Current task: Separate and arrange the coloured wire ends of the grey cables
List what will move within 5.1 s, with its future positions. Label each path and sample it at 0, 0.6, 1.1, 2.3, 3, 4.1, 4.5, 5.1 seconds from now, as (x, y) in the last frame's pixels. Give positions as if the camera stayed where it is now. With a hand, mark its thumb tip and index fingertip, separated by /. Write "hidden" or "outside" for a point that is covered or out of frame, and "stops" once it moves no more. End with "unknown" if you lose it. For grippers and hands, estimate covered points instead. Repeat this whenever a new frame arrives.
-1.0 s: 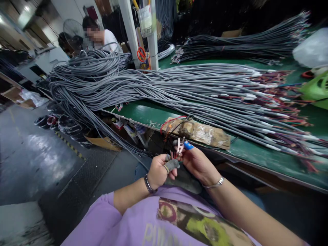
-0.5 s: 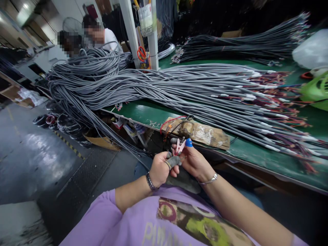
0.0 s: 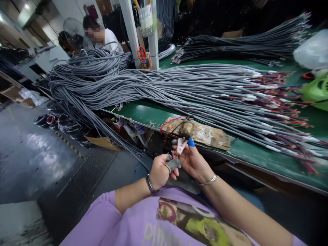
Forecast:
single grey cable: (169, 160) (167, 157) (169, 158) (170, 158) (169, 158) (157, 162) (154, 157) hidden
left hand: (180, 159)/(178, 166) (176, 155)/(174, 161) (178, 156)/(176, 162) (180, 157)/(177, 163) (173, 158)/(170, 162) (164, 159)/(163, 154) (161, 118)/(163, 109) (166, 104)/(171, 94)
right hand: (189, 138)/(177, 143) (185, 143)/(182, 150) (188, 142)/(185, 150) (187, 138)/(177, 143) (185, 140)/(177, 144) (194, 162)/(187, 164) (224, 135)/(219, 136) unknown

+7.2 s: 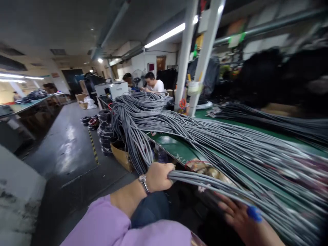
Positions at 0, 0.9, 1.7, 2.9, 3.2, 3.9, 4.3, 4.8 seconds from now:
bunch of grey cables: (177, 176) (215, 213) (210, 208) (249, 173) (221, 211) (180, 194) (166, 185) (172, 194)
left hand: (173, 178)/(172, 176) (187, 163)/(190, 156) (185, 188)/(179, 183) (252, 182)/(251, 179) (213, 190)/(225, 194) (185, 207)/(199, 216) (172, 190)/(175, 201) (182, 211)/(173, 210)
right hand: (253, 205)/(227, 192) (265, 217)/(268, 233) (282, 234)/(255, 224) unknown

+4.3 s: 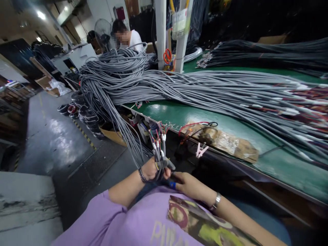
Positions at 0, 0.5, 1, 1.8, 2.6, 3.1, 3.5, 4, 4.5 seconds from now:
bunch of grey cables: (161, 159) (168, 164) (168, 164) (169, 159) (182, 163) (181, 163) (174, 158) (180, 163) (182, 165)
left hand: (167, 163)/(173, 171) (180, 179)/(172, 178) (177, 173)/(175, 177) (180, 166)/(181, 165) (194, 174)/(186, 175) (194, 174)/(187, 180) (189, 166)/(185, 172) (193, 174)/(187, 179) (196, 179)/(190, 185)
right hand: (170, 184)/(168, 181) (173, 168)/(178, 170) (173, 167)/(175, 170) (177, 171)/(178, 178) (189, 164)/(191, 168) (188, 165)/(189, 169) (198, 159)/(199, 165) (186, 165)/(189, 170) (190, 160)/(194, 166)

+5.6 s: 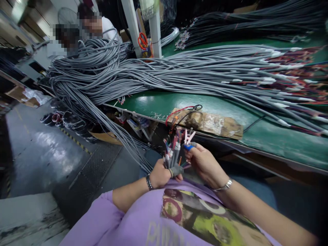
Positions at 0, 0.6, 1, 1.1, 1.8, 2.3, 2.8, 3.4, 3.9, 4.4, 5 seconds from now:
bunch of grey cables: (173, 159) (164, 154) (163, 153) (162, 153) (157, 150) (157, 150) (160, 151) stops
left hand: (185, 167)/(180, 173) (178, 159)/(175, 165) (177, 158)/(175, 166) (177, 158)/(174, 166) (170, 152)/(169, 158) (171, 152)/(170, 158) (175, 155)/(172, 161) stops
right hand: (182, 147)/(188, 153) (171, 153)/(174, 157) (173, 152)/(177, 159) (173, 153)/(177, 159) (175, 159)/(179, 164) (174, 157)/(180, 163) (174, 152)/(179, 158) (174, 154)/(178, 159) (176, 154)/(176, 150) (176, 155)/(179, 151) (178, 153)/(181, 151)

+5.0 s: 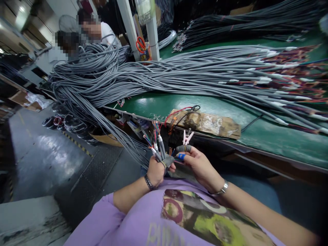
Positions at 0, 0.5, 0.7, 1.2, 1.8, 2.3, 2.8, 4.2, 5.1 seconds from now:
bunch of grey cables: (160, 152) (168, 149) (174, 145) (172, 146) (170, 147) (170, 146) (169, 146) stops
left hand: (175, 156)/(173, 163) (184, 156)/(180, 160) (192, 152)/(187, 157) (190, 151)/(185, 157) (187, 154)/(183, 159) (187, 150)/(184, 155) (187, 150)/(184, 156) (185, 149)/(184, 156) (184, 150)/(182, 157)
right hand: (178, 154)/(180, 151) (193, 134)/(186, 141) (191, 132)/(181, 140) (190, 131)/(182, 141) (191, 134)/(184, 137) (190, 133)/(185, 142) (193, 132)/(189, 142) (193, 131)/(180, 138) (197, 128)/(183, 136)

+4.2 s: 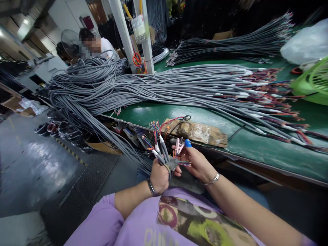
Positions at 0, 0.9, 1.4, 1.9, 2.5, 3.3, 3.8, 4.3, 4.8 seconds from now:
bunch of grey cables: (163, 156) (161, 156) (158, 156) (159, 155) (160, 158) (157, 158) (160, 159) (155, 157) (155, 157)
left hand: (178, 158)/(177, 164) (176, 159)/(175, 165) (172, 157)/(172, 162) (173, 156)/(173, 160) (174, 160)/(173, 167) (171, 160)/(170, 165) (174, 164)/(171, 169) (169, 160)/(168, 165) (169, 160)/(167, 164)
right hand: (184, 140)/(173, 146) (188, 137)/(176, 145) (184, 142)/(178, 148) (183, 141)/(175, 146) (182, 151)/(177, 158) (180, 163)/(178, 166) (170, 160)/(174, 166) (172, 161)/(175, 166) (172, 162)/(178, 166)

